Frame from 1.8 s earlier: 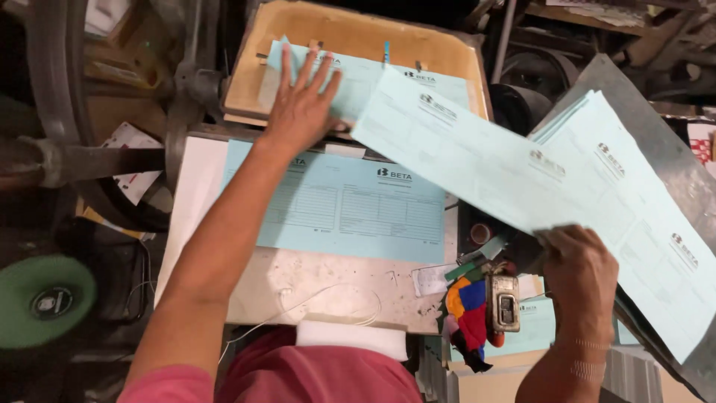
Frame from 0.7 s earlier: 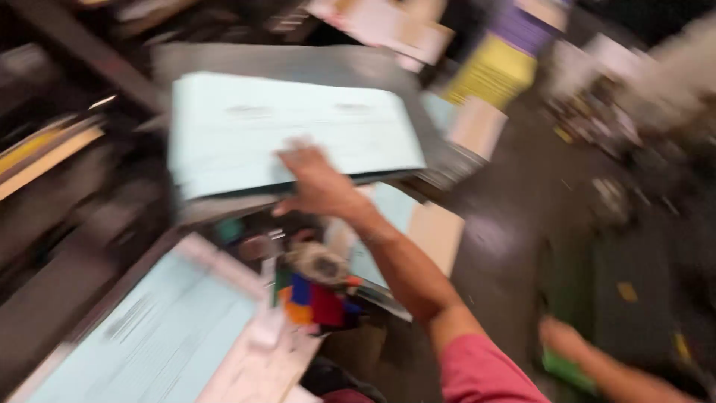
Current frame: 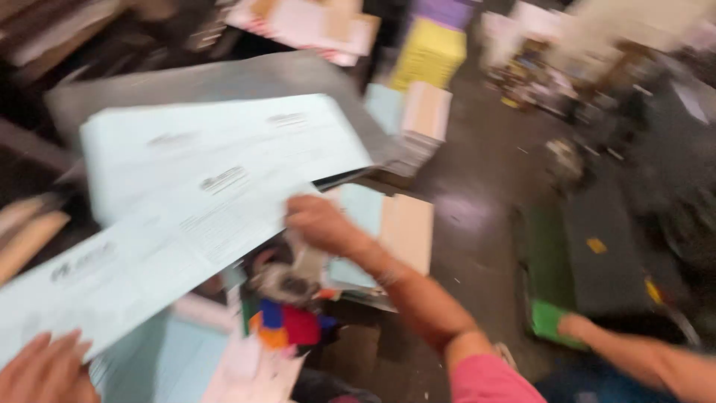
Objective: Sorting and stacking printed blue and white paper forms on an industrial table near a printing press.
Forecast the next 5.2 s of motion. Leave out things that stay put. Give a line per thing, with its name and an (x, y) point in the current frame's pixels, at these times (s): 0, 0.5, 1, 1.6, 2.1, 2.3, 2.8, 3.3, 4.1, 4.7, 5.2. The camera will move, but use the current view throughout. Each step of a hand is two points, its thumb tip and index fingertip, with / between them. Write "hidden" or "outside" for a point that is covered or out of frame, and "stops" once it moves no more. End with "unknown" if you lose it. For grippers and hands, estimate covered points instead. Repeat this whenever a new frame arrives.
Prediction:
light blue printed form: (157, 263) outside outside outside outside outside outside outside stops
light blue printed form: (241, 137) (241, 137) (241, 137) (208, 145) (114, 238) (11, 301) outside outside outside stops
light blue printed form: hidden hidden hidden hidden (206, 145) (206, 145) (206, 145) (206, 145) (206, 145) (189, 170) (165, 175)
left hand: (83, 350)/(81, 338) outside outside outside outside outside outside outside outside outside unknown
right hand: (290, 229)/(291, 228) (93, 243)/(77, 252) (20, 322)/outside (166, 202)/(149, 194) (193, 240)/(176, 240) (124, 250)/(113, 250) outside outside (204, 274)/(179, 250) (220, 195)/(199, 181) (208, 208)/(189, 197)

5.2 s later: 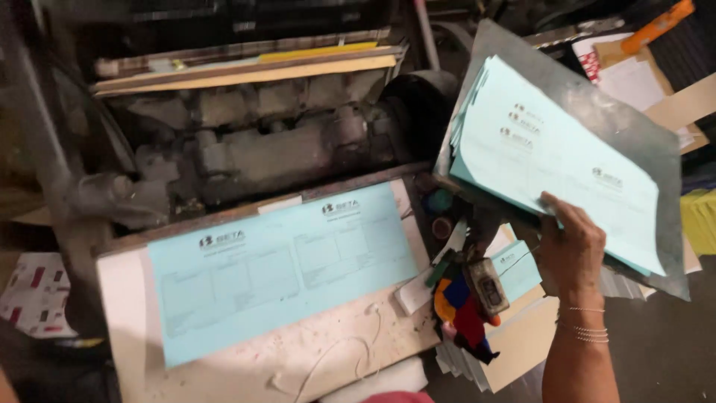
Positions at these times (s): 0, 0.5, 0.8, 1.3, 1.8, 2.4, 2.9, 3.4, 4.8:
light blue printed form: (302, 150) (302, 150) (302, 150) (307, 198) (294, 272) (319, 283) (319, 283) (319, 283) hidden
light blue printed form: (559, 174) (520, 165) (462, 168) (336, 132) (290, 106) (295, 120) (299, 132) (296, 226) (298, 248)
light blue printed form: hidden (590, 159) (590, 159) (590, 159) (590, 159) (522, 189) (452, 192) (291, 141) (291, 102)
light blue printed form: hidden hidden hidden hidden hidden hidden (550, 177) (550, 177) (433, 168)
right hand: (537, 212)/(540, 195) (502, 200)/(492, 188) (500, 213)/(492, 208) (421, 149)/(415, 143) (395, 161)/(393, 135) (510, 203)/(509, 187) (514, 231)/(510, 230) (379, 139)/(375, 133) (499, 227)/(496, 226)

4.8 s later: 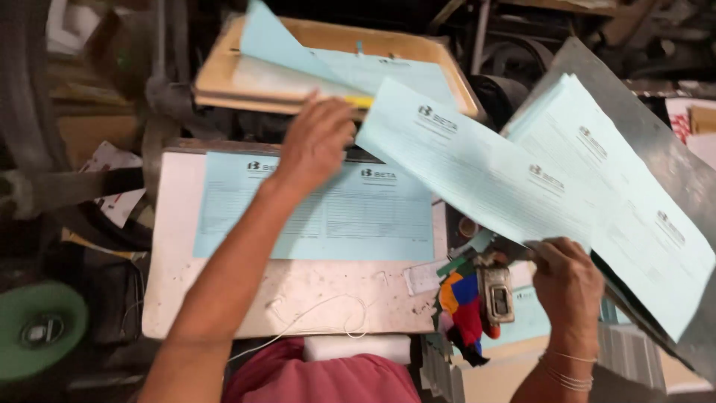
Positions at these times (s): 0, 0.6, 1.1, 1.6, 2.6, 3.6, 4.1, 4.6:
light blue printed form: (347, 69) (302, 209) (317, 236) (317, 236) (317, 236) hidden hidden hidden
light blue printed form: (475, 168) (344, 91) hidden hidden (300, 198) (309, 217) (309, 217) hidden
light blue printed form: (615, 201) (615, 201) (615, 201) (594, 228) (334, 95) (334, 93) (334, 92) (302, 213)
light blue printed form: hidden hidden hidden (605, 190) (605, 190) (568, 211) (449, 151) (340, 91)
left hand: (348, 142)/(353, 129) (212, 246)/(223, 218) (233, 281)/(207, 238) unknown
right hand: (531, 247)/(528, 245) (421, 123)/(420, 117) (487, 182)/(508, 154) (544, 245)/(544, 230) (414, 127)/(411, 118) (517, 224)/(511, 210) (521, 226)/(515, 224) (414, 124)/(414, 115)

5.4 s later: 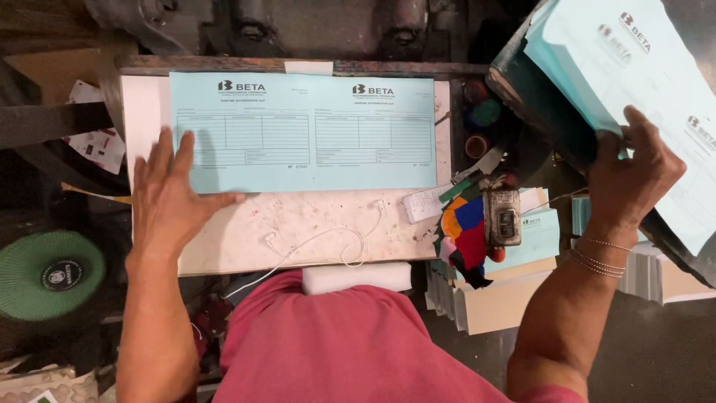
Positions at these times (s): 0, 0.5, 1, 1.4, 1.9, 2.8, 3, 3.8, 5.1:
light blue printed form: outside outside (318, 93) (272, 159) (296, 164) (296, 164) (296, 164) hidden hidden
light blue printed form: (638, 118) (513, 102) (369, 2) outside outside outside (311, 105) (303, 138) (303, 138)
light blue printed form: hidden (649, 126) (649, 126) (649, 126) (665, 140) (419, 20) (336, 2) hidden (278, 120)
light blue printed form: hidden hidden hidden hidden hidden (637, 118) (637, 118) (642, 111) outside
left hand: (242, 191)/(186, 128) (389, 78)/(398, 78) (195, 109)/(220, 88) (210, 222)/(161, 165) (236, 198)/(185, 137) (237, 48)/outside (180, 131)/(202, 110) (237, 207)/(186, 147) (176, 162)/(196, 134)
right hand: (607, 136)/(619, 112) (543, 179)/(536, 174) (485, 50)/(482, 39) (440, 36)/outside (606, 145)/(618, 124) (505, 90)/(505, 87) (446, 37)/(441, 27) (576, 142)/(613, 115) (449, 32)/(446, 22)

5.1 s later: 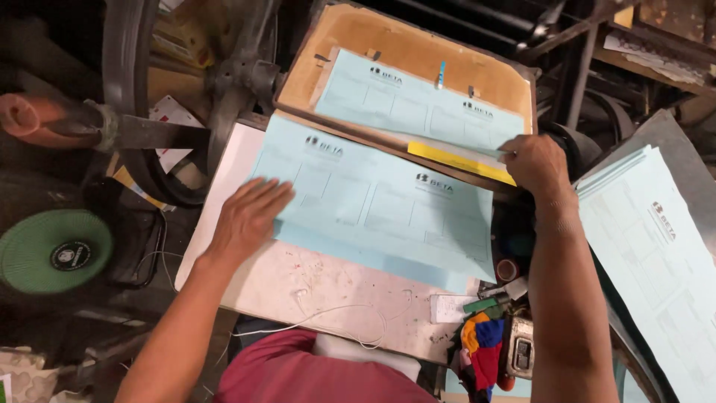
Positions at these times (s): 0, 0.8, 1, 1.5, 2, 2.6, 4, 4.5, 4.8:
light blue printed form: (375, 196) (393, 222) (393, 222) (393, 222) hidden hidden hidden hidden hidden
light blue printed form: (420, 106) (426, 107) (428, 107) (433, 107) (364, 205) (366, 212) hidden hidden hidden
light blue printed form: (660, 263) (671, 276) (649, 259) (529, 198) (417, 101) hidden (363, 215) (387, 219) (387, 219)
light blue printed form: hidden hidden (708, 273) (708, 273) (708, 273) (694, 268) (414, 102) (424, 95) (430, 91)
left hand: (265, 205)/(290, 188) (304, 260)/(285, 201) (395, 228)/(396, 184) (391, 132)/(405, 101) (263, 212)/(282, 195) (290, 243)/(270, 189) (259, 226)/(284, 207) (285, 240)/(269, 198) (323, 237)/(305, 175)
right hand: (503, 159)/(501, 151) (624, 270)/(631, 257) (587, 253)/(586, 243) (590, 279)/(586, 278) (496, 151)/(493, 143) (591, 256)/(626, 239) (476, 147)/(473, 141) (562, 237)/(593, 217) (611, 276)/(620, 262)

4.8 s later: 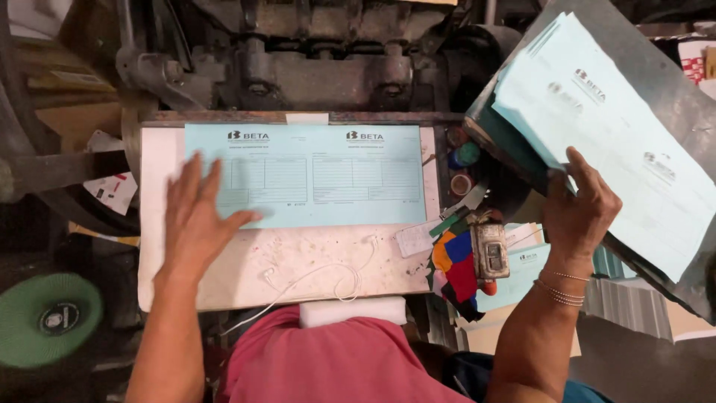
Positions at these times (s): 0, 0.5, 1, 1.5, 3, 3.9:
light blue printed form: (319, 32) (327, 19) (301, 136) (299, 191) (292, 221) hidden
light blue printed form: (599, 157) (485, 124) (337, 59) hidden (299, 157) (305, 186)
light blue printed form: hidden (609, 155) (609, 155) (609, 155) (335, 61) hidden
light blue printed form: hidden hidden hidden hidden (594, 145) (604, 159)
left hand: (263, 221)/(219, 164) (345, 114)/(353, 101) (196, 166)/(217, 148) (233, 258)/(193, 209) (200, 186)/(221, 165) (250, 236)/(206, 182)
right hand: (556, 174)/(560, 157) (539, 206)/(535, 202) (431, 90)/(425, 84) (433, 116)/(437, 84) (437, 88)/(433, 82) (560, 180)/(572, 158)

